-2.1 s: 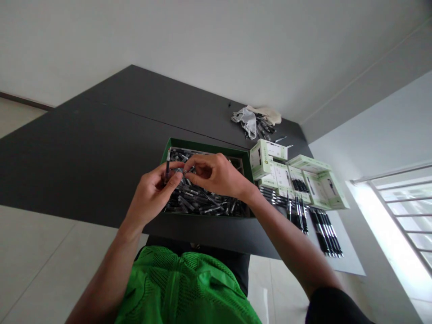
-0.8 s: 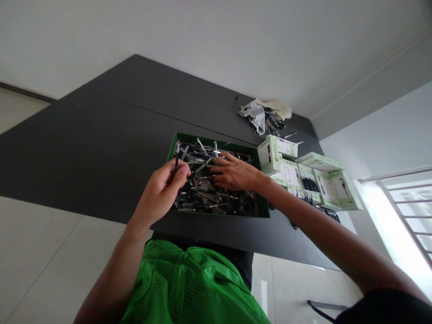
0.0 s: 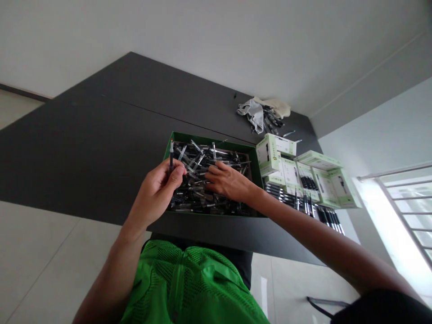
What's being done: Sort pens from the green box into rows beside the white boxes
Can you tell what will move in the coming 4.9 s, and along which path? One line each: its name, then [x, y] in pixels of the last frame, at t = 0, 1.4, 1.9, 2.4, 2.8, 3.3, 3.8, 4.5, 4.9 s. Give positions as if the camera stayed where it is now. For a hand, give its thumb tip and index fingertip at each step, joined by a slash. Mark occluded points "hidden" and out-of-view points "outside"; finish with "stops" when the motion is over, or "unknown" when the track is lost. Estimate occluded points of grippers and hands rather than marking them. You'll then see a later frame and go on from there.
right hand: [207, 187]/[210, 189] [208, 211]/[204, 213] [208, 201]/[205, 206] [206, 187]/[209, 190] [197, 192]/[198, 190] [203, 191]/[204, 193] [211, 196]/[211, 198] [211, 193]/[212, 197] [218, 188]/[218, 190]

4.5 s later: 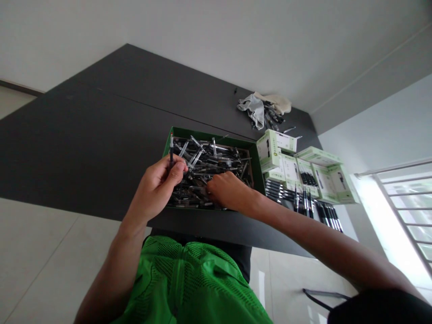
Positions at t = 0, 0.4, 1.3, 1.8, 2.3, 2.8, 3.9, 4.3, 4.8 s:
black pen with clear tip: [171, 154] [171, 154] [171, 154] [171, 154] [172, 154] [173, 154] [177, 154] [178, 156] [192, 172]
left hand: [184, 165]/[184, 171] [184, 164]/[184, 171] [184, 164]/[184, 171] [184, 164]/[184, 172] [184, 165]/[185, 173] [185, 165]/[184, 172] [188, 164]/[187, 173] [189, 166]/[188, 173] [206, 183]/[201, 186]
right hand: [211, 189]/[212, 192] [218, 184]/[218, 186] [214, 188]/[211, 188] [215, 193]/[214, 196] [212, 194]/[212, 191] [221, 183]/[217, 184] [292, 172]/[292, 172] [300, 169]/[296, 168] [202, 184]/[198, 180]

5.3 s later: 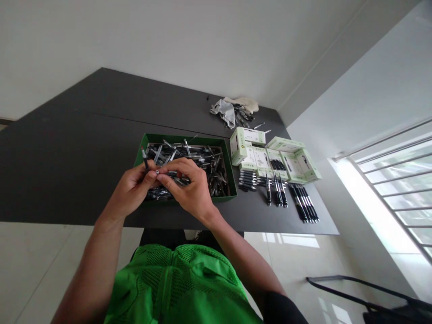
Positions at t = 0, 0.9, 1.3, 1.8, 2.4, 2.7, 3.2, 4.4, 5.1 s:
left hand: [158, 172]/[158, 180] [167, 174]/[162, 184] [162, 174]/[160, 183] [163, 173]/[160, 183] [155, 168]/[155, 179] stops
right hand: [157, 176]/[158, 176] [240, 156]/[237, 156] [266, 158]/[265, 159] [266, 160]/[265, 160] [216, 169]/[213, 173] [183, 188]/[175, 195] [173, 185]/[171, 189] [173, 187]/[173, 186] [186, 178]/[179, 182]

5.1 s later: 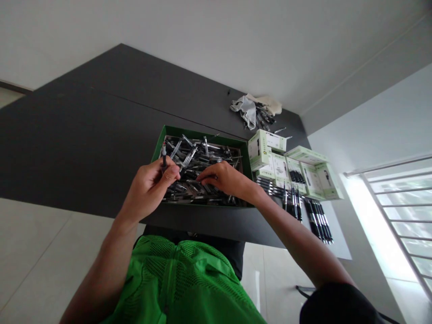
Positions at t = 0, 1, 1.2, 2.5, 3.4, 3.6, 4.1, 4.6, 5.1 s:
right hand: [203, 180]/[195, 183] [191, 178]/[190, 180] [190, 178]/[190, 180] [192, 174]/[192, 179] [208, 163]/[207, 163] [211, 172]/[209, 174] [245, 164]/[244, 166] [294, 170]/[292, 171] [285, 168]/[283, 168]

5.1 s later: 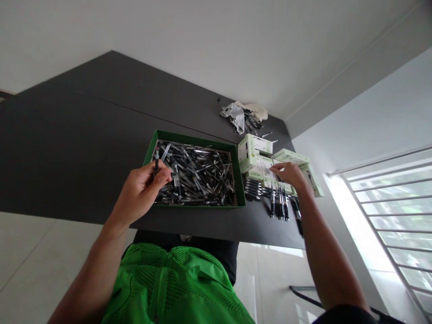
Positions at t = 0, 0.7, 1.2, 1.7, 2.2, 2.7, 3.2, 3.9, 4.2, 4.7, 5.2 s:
black pen with clear tip: [157, 164] [156, 165] [157, 164] [155, 162] [155, 162] [142, 153] [140, 152] [140, 152] [141, 151] [138, 151] [137, 149]
left hand: [171, 170]/[166, 182] [171, 170]/[167, 182] [170, 170]/[166, 183] [169, 168]/[165, 182] [167, 168]/[164, 183] [159, 159]/[158, 175] [158, 158]/[156, 174] stops
right hand: [272, 169]/[271, 170] [273, 168]/[270, 169] [212, 168]/[206, 168] [200, 164]/[190, 167] [198, 170]/[187, 176] [185, 176]/[170, 177] [194, 174]/[184, 177] [195, 177]/[186, 180] [194, 178]/[186, 180] [172, 174]/[161, 175] [186, 178]/[182, 179]

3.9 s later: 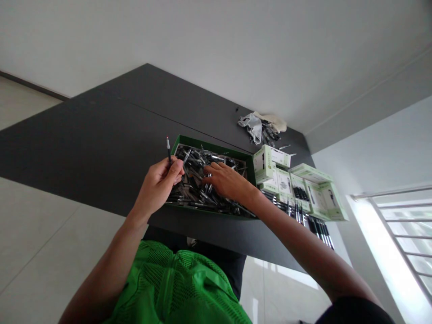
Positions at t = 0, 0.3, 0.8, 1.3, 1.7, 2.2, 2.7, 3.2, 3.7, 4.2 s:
black pen with clear tip: [169, 154] [169, 153] [166, 153] [166, 151] [166, 151] [164, 151] stops
right hand: [210, 182]/[201, 184] [209, 183]/[201, 184] [190, 176]/[179, 177] [202, 182]/[198, 182] [197, 185]/[199, 184] [200, 184]/[197, 183] [194, 162]/[191, 163] [195, 151]/[194, 156] [192, 151]/[190, 156] [189, 158]/[190, 157]

